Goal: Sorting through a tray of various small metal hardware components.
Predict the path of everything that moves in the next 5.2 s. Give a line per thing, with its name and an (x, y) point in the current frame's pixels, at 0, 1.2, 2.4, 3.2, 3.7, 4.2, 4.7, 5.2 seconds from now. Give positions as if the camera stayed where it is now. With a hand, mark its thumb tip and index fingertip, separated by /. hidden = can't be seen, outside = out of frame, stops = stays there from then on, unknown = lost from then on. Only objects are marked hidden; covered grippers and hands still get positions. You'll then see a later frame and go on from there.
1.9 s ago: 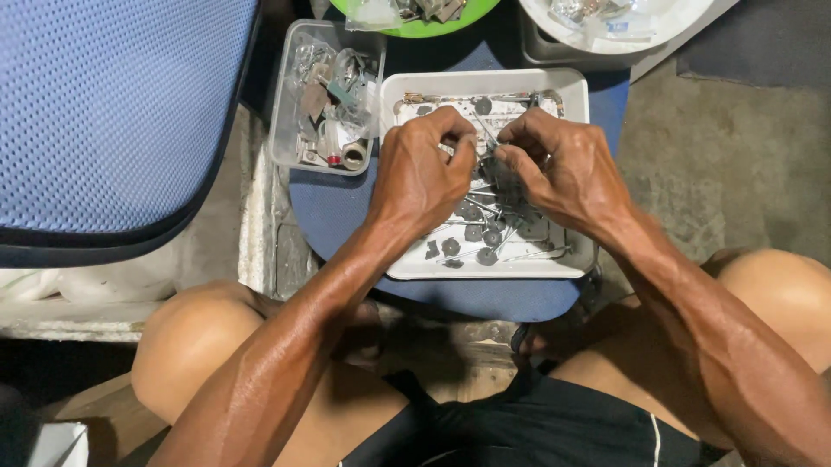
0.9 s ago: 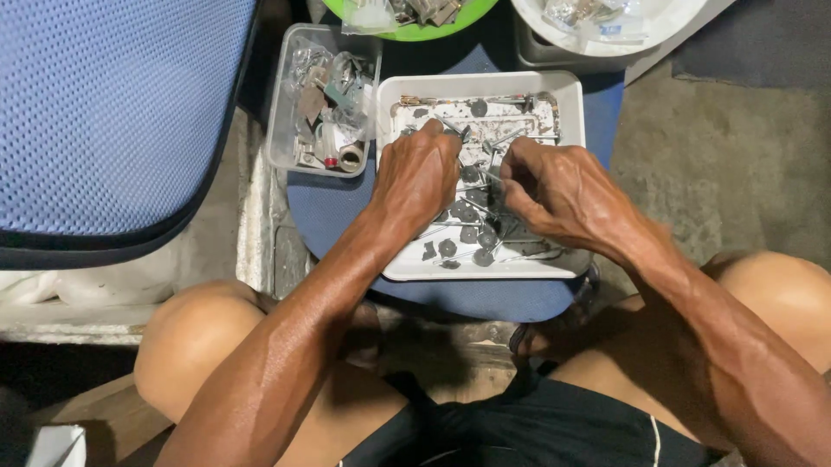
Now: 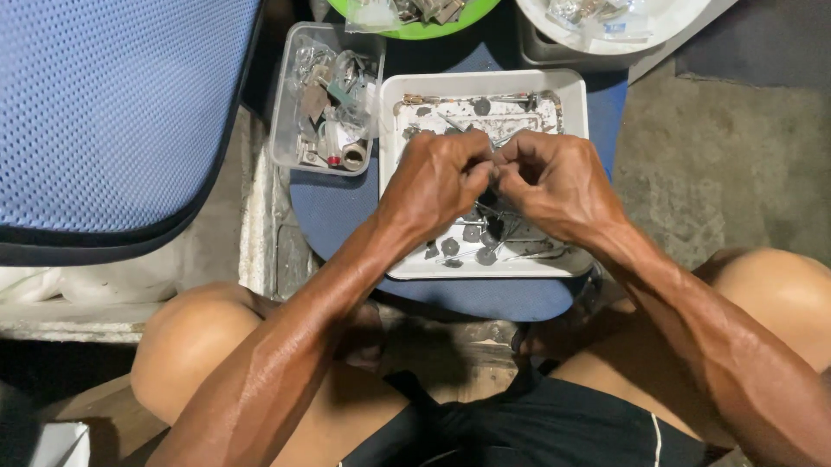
metal roofing nail: hidden hidden hidden hidden hidden (502, 132) (502, 139) (483, 151)
left hand: (482, 164)/(496, 171) (466, 186)/(475, 176) (456, 152)/(463, 149) (419, 123)/(441, 123) (412, 170)/(426, 170) (446, 155)/(457, 151) (458, 167)/(466, 162) (456, 163)/(462, 155)
right hand: (508, 172)/(498, 178) (506, 193)/(500, 182) (498, 171)/(497, 169) (493, 152)/(493, 136) (488, 186)/(480, 169) (499, 148)/(498, 120) (496, 143)/(495, 127) (486, 151)/(486, 139)

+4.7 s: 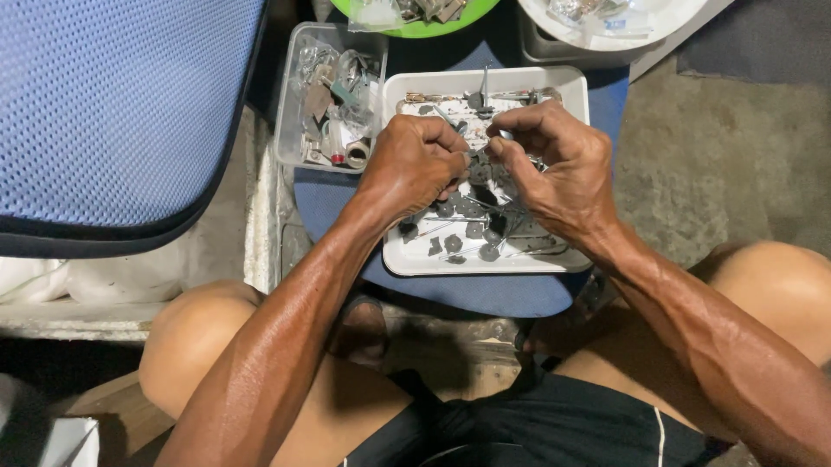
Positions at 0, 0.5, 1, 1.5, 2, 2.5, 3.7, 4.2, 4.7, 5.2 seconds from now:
metal roofing nail: (504, 135) (485, 146) (466, 145) (476, 131) (491, 122) (486, 147) hidden hidden hidden hidden
left hand: (461, 163)/(468, 158) (458, 159)/(464, 151) (457, 154)/(464, 149) (467, 140)/(473, 133) (475, 114)/(483, 114) (482, 138)/(486, 137) (472, 125)/(470, 139) (459, 136)/(462, 132) stops
right hand: (498, 139)/(497, 122) (488, 146)/(488, 135) (481, 154)/(467, 156) (484, 146)/(479, 140) (500, 134)/(497, 84) (487, 135)/(495, 137) (508, 137)/(505, 136) (510, 133)/(510, 128) (497, 165)/(489, 156) (490, 155)/(493, 163)

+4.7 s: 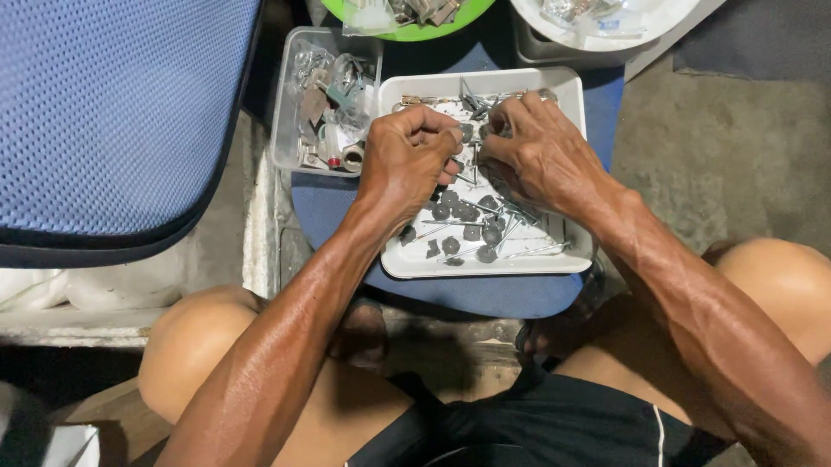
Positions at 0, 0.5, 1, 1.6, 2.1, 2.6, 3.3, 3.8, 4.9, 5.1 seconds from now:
dark rubber washer: (465, 132) (469, 132) (483, 139) hidden hidden hidden hidden hidden hidden hidden
metal roofing nail: hidden hidden hidden hidden (512, 188) (528, 188) (518, 162) (501, 167) hidden hidden
left hand: (455, 136)/(461, 130) (457, 136)/(463, 129) (473, 145)/(478, 145) (448, 170)/(462, 188) (484, 196)/(494, 197) (474, 213)/(479, 212) (474, 215)/(469, 212) (474, 154)/(472, 161) (441, 201)/(452, 203) (441, 197)/(449, 207)
right hand: (497, 164)/(489, 156) (490, 155)/(493, 162) (495, 143)/(498, 133) (524, 121)/(527, 94) (558, 237)/(547, 229) (551, 204)/(560, 199) (542, 182)/(549, 171) (518, 182)/(519, 176) (525, 209)/(512, 205) (512, 217)/(503, 232)

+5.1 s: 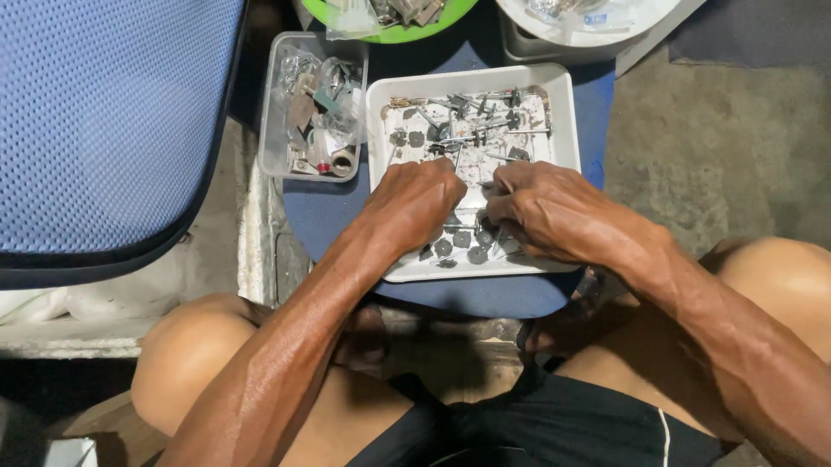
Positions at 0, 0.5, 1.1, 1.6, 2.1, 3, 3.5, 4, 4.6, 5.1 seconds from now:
metal roofing nail: hidden (494, 180) (488, 174) (481, 163) hidden hidden hidden hidden hidden hidden
dark rubber washer: hidden hidden hidden hidden hidden hidden hidden (472, 166) (476, 172) (488, 161)
metal roofing nail: hidden hidden hidden hidden hidden hidden hidden (497, 183) (489, 180) (492, 159)
left hand: (431, 198)/(439, 207) (454, 166)/(462, 166) (464, 170)/(467, 170) (464, 150)/(474, 148) (454, 177)/(461, 178) (445, 229)/(443, 234) (465, 223)/(462, 216) (453, 170)/(464, 168) (473, 174)/(485, 174) (470, 162)/(484, 156)
right hand: (502, 216)/(494, 232) (510, 191)/(517, 178) (505, 177)/(511, 172) (489, 180)/(494, 156) (498, 142)/(506, 124) (508, 229)/(494, 227) (535, 204)/(533, 178) (516, 197)/(521, 188) (502, 193)/(509, 185) (491, 176)/(492, 151)

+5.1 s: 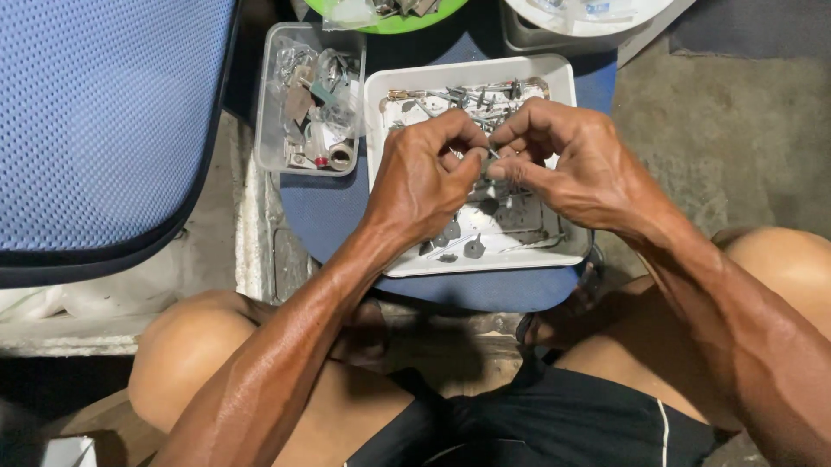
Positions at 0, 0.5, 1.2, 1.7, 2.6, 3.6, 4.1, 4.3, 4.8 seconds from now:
dark rubber washer: hidden hidden (479, 168) (486, 159) (488, 145) hidden hidden hidden hidden
metal roofing nail: hidden hidden hidden (503, 170) (492, 148) hidden hidden hidden hidden
left hand: (471, 156)/(485, 150) (462, 191)/(475, 208) (469, 172)/(475, 161) (483, 164)/(480, 162) (478, 140)/(489, 142) (414, 170)/(419, 182) (443, 187)/(442, 195) (456, 167)/(459, 176) (469, 163)/(479, 172)
right hand: (493, 170)/(493, 145) (543, 140)/(551, 147) (557, 185)/(548, 186) (531, 176)/(532, 187) (490, 165)/(490, 126) (516, 203)/(509, 193) (513, 189)/(505, 185) (509, 190)/(511, 190) (499, 188)/(509, 196)

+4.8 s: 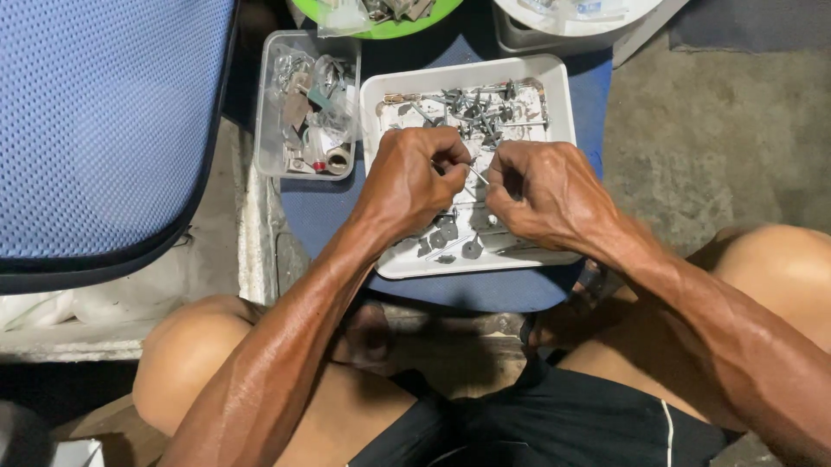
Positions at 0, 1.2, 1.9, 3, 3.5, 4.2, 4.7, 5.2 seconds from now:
dark rubber washer: hidden hidden hidden hidden (458, 159) (468, 171) (481, 145) hidden
metal roofing nail: hidden hidden hidden hidden (473, 175) (470, 173) (476, 136) hidden
left hand: (461, 162)/(471, 171) (407, 159)/(418, 174) (418, 196)/(419, 197) (412, 207)/(421, 209) (438, 165)/(453, 154) (461, 168)/(474, 163) (459, 153)/(475, 141) (412, 152)/(430, 158)
right hand: (492, 186)/(502, 194) (489, 131)/(511, 119) (510, 177)/(511, 162) (506, 176)/(500, 164) (487, 185)/(491, 185) (479, 178)/(479, 173) (492, 150)/(492, 141) (539, 133)/(525, 139)

